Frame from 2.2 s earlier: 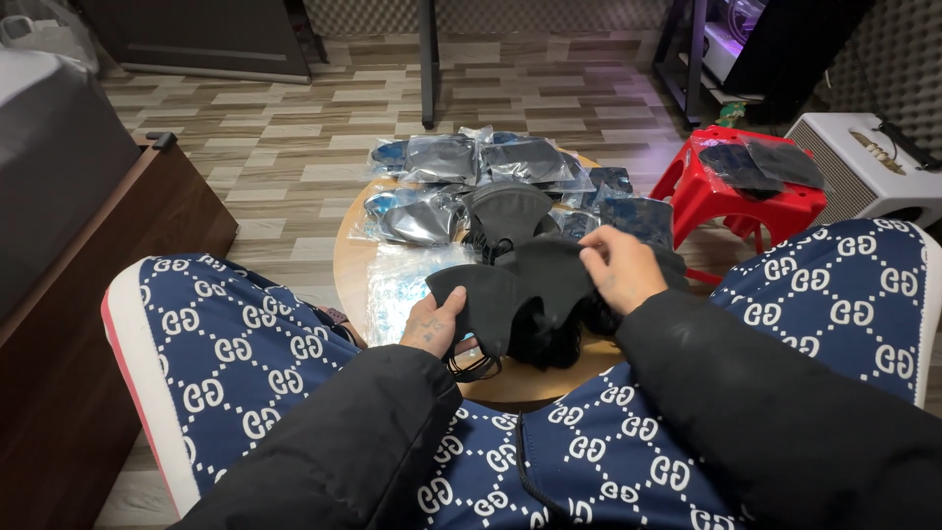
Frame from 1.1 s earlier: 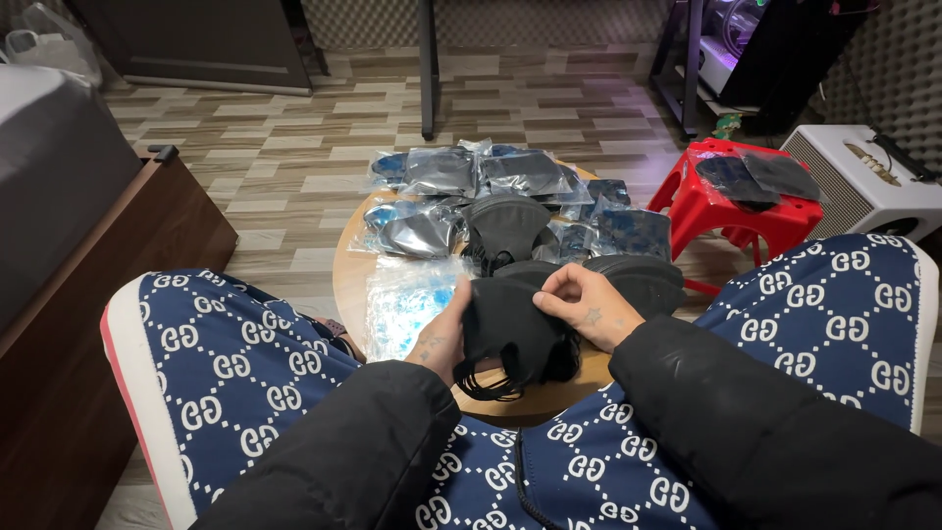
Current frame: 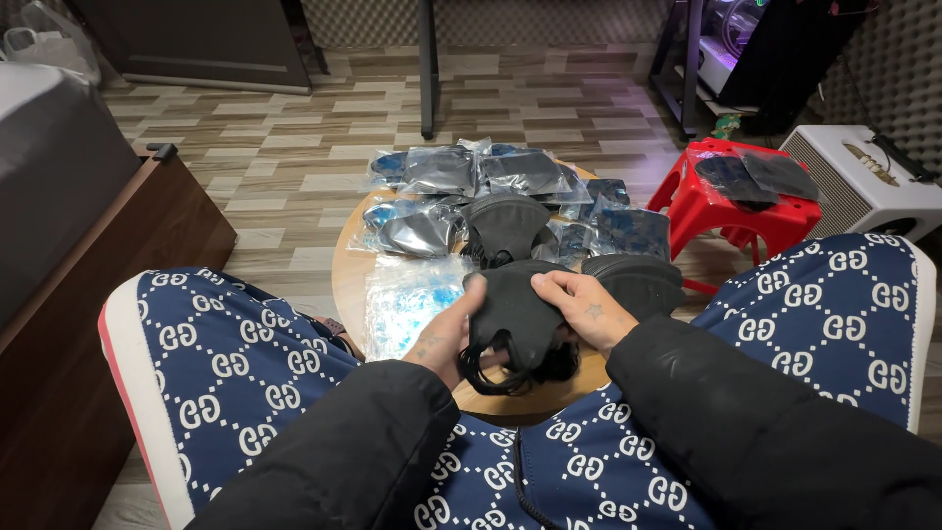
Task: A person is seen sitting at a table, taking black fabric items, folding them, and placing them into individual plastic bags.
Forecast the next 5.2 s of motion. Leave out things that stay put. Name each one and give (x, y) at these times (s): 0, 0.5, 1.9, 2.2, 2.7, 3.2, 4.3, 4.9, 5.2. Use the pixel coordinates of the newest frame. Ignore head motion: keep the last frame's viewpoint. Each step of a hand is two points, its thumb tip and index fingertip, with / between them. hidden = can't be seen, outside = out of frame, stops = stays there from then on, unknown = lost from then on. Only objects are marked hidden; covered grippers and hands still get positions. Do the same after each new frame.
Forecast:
stack of black face masks: (515, 312) (480, 310) (470, 312) (491, 321) (503, 320) (511, 314) (483, 314) (467, 304) (457, 300)
black face mask: (515, 309) (480, 307) hidden hidden hidden hidden hidden hidden hidden
black face mask: hidden (535, 285) (504, 315) (506, 316) (506, 315) (511, 311) (483, 311) (467, 302) hidden
black face mask: hidden hidden hidden hidden hidden hidden (539, 287) (554, 275) (513, 310)
left hand: (486, 277)/(498, 288) (463, 300)/(451, 309) (476, 291)/(468, 297) (503, 296)/(494, 299) (490, 282)/(487, 298) (455, 270)/(477, 261) (466, 301)/(451, 307) (451, 294)/(440, 301) (468, 293)/(460, 301)
right hand: (532, 282)/(528, 298) (553, 301)/(556, 285) (529, 292)/(523, 286) (533, 295)/(539, 290) (534, 291)/(539, 284) (528, 288)/(522, 303) (557, 311)/(574, 271) (599, 257)/(597, 250) (548, 285)/(540, 275)

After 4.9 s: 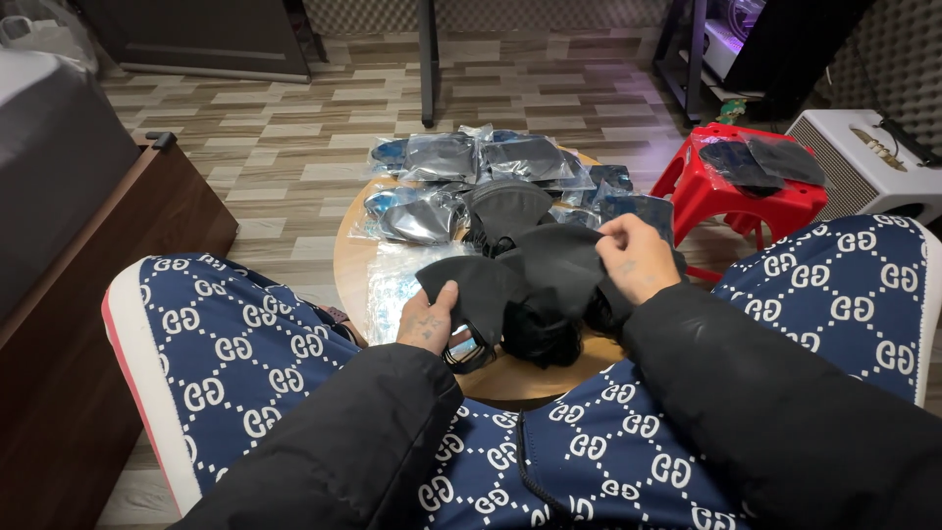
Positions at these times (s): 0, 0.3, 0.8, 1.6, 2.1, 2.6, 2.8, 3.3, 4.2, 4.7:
stack of black face masks: (469, 291) (459, 287) (494, 304) (512, 300) (512, 301) (482, 295) (484, 296) (483, 294) (489, 305) (506, 305)
black face mask: (556, 262) (515, 298) (507, 298) (512, 295) (512, 298) (482, 293) (484, 293) (483, 291) hidden hidden
black face mask: hidden hidden hidden hidden hidden (536, 270) (536, 270) (541, 278) (502, 297) (509, 300)
left hand: (453, 282)/(442, 289) (470, 280)/(463, 289) (505, 280)/(498, 286) (453, 254)/(479, 246) (506, 284)/(503, 297) (473, 286)/(464, 293) (473, 289)/(462, 294) (472, 285)/(461, 293) (499, 285)/(491, 289) (478, 266)/(485, 284)
right hand: (602, 244)/(600, 237) (550, 272)/(543, 262) (539, 284)/(544, 282) (531, 273)/(526, 290) (526, 269)/(521, 276) (549, 296)/(562, 263) (552, 299)/(567, 259) (565, 273)/(570, 258) (536, 281)/(541, 273) (542, 284)/(546, 271)

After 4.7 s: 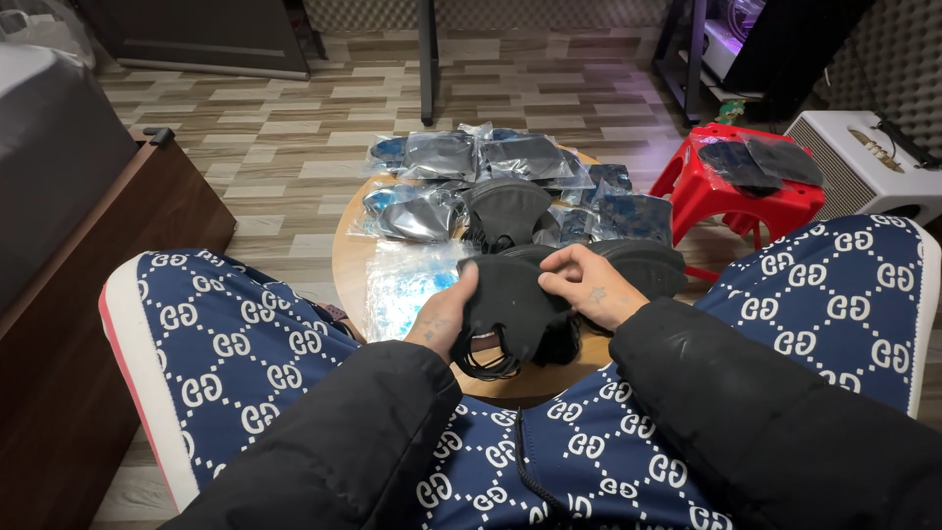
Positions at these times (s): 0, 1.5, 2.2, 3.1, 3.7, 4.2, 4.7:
stack of black face masks: (506, 303) (485, 295) (484, 294) (486, 302) (506, 302) (513, 300) (518, 300)
black face mask: (509, 299) (485, 292) (484, 291) hidden hidden hidden hidden
black face mask: hidden (538, 270) (546, 272) (502, 296) (509, 298) (513, 297) (518, 297)
left hand: (479, 264)/(485, 283) (476, 288)/(467, 296) (477, 287)/(466, 293) (484, 285)/(477, 292) (499, 266)/(490, 281) (460, 254)/(481, 244) (500, 286)/(490, 282)
right hand: (542, 283)/(546, 270) (558, 291)/(571, 261) (570, 262)/(574, 249) (534, 281)/(538, 275) (532, 277)/(539, 265) (528, 270)/(524, 290) (526, 269)/(530, 272)

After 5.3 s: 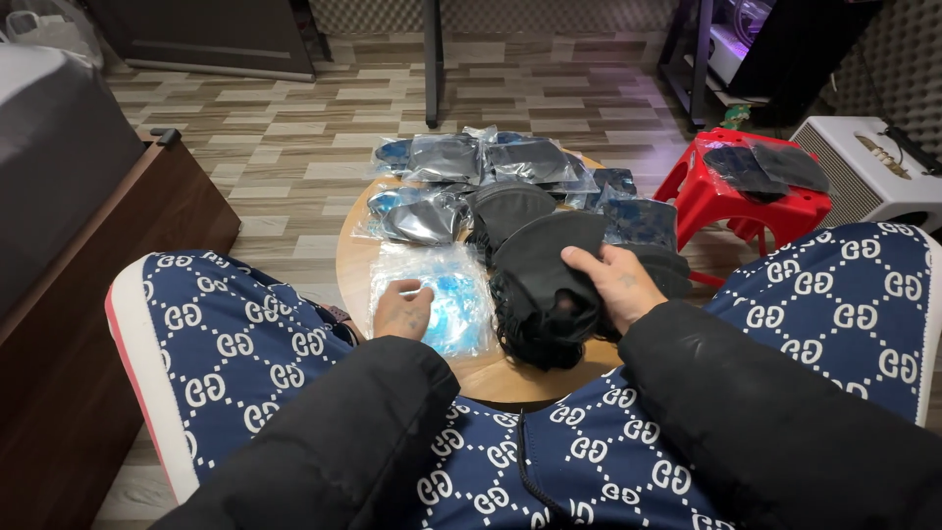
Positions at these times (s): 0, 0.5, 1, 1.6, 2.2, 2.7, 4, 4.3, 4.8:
stack of black face masks: (549, 261) (546, 263) (540, 267) (564, 220) (565, 242) (539, 281) (512, 254) (489, 227) (519, 223)
clear plastic bag: (433, 299) (433, 299) (434, 296) (473, 291) (505, 305) (509, 298) (498, 246) (470, 208) (498, 206)
left hand: (434, 292)/(420, 290) (420, 298)/(393, 300) (445, 296)/(420, 283) (477, 272)/(462, 265) (512, 295)/(502, 284) (537, 286)/(518, 268) (497, 246)/(486, 242) (466, 217)/(464, 223) (500, 217)/(498, 222)
right hand: (560, 249)/(564, 255) (553, 255)/(556, 260) (543, 262)/(547, 263) (571, 207)/(573, 206) (567, 238)/(560, 233) (547, 272)/(535, 257) (548, 245)/(543, 249) (599, 212)/(591, 208) (553, 258)/(553, 263)

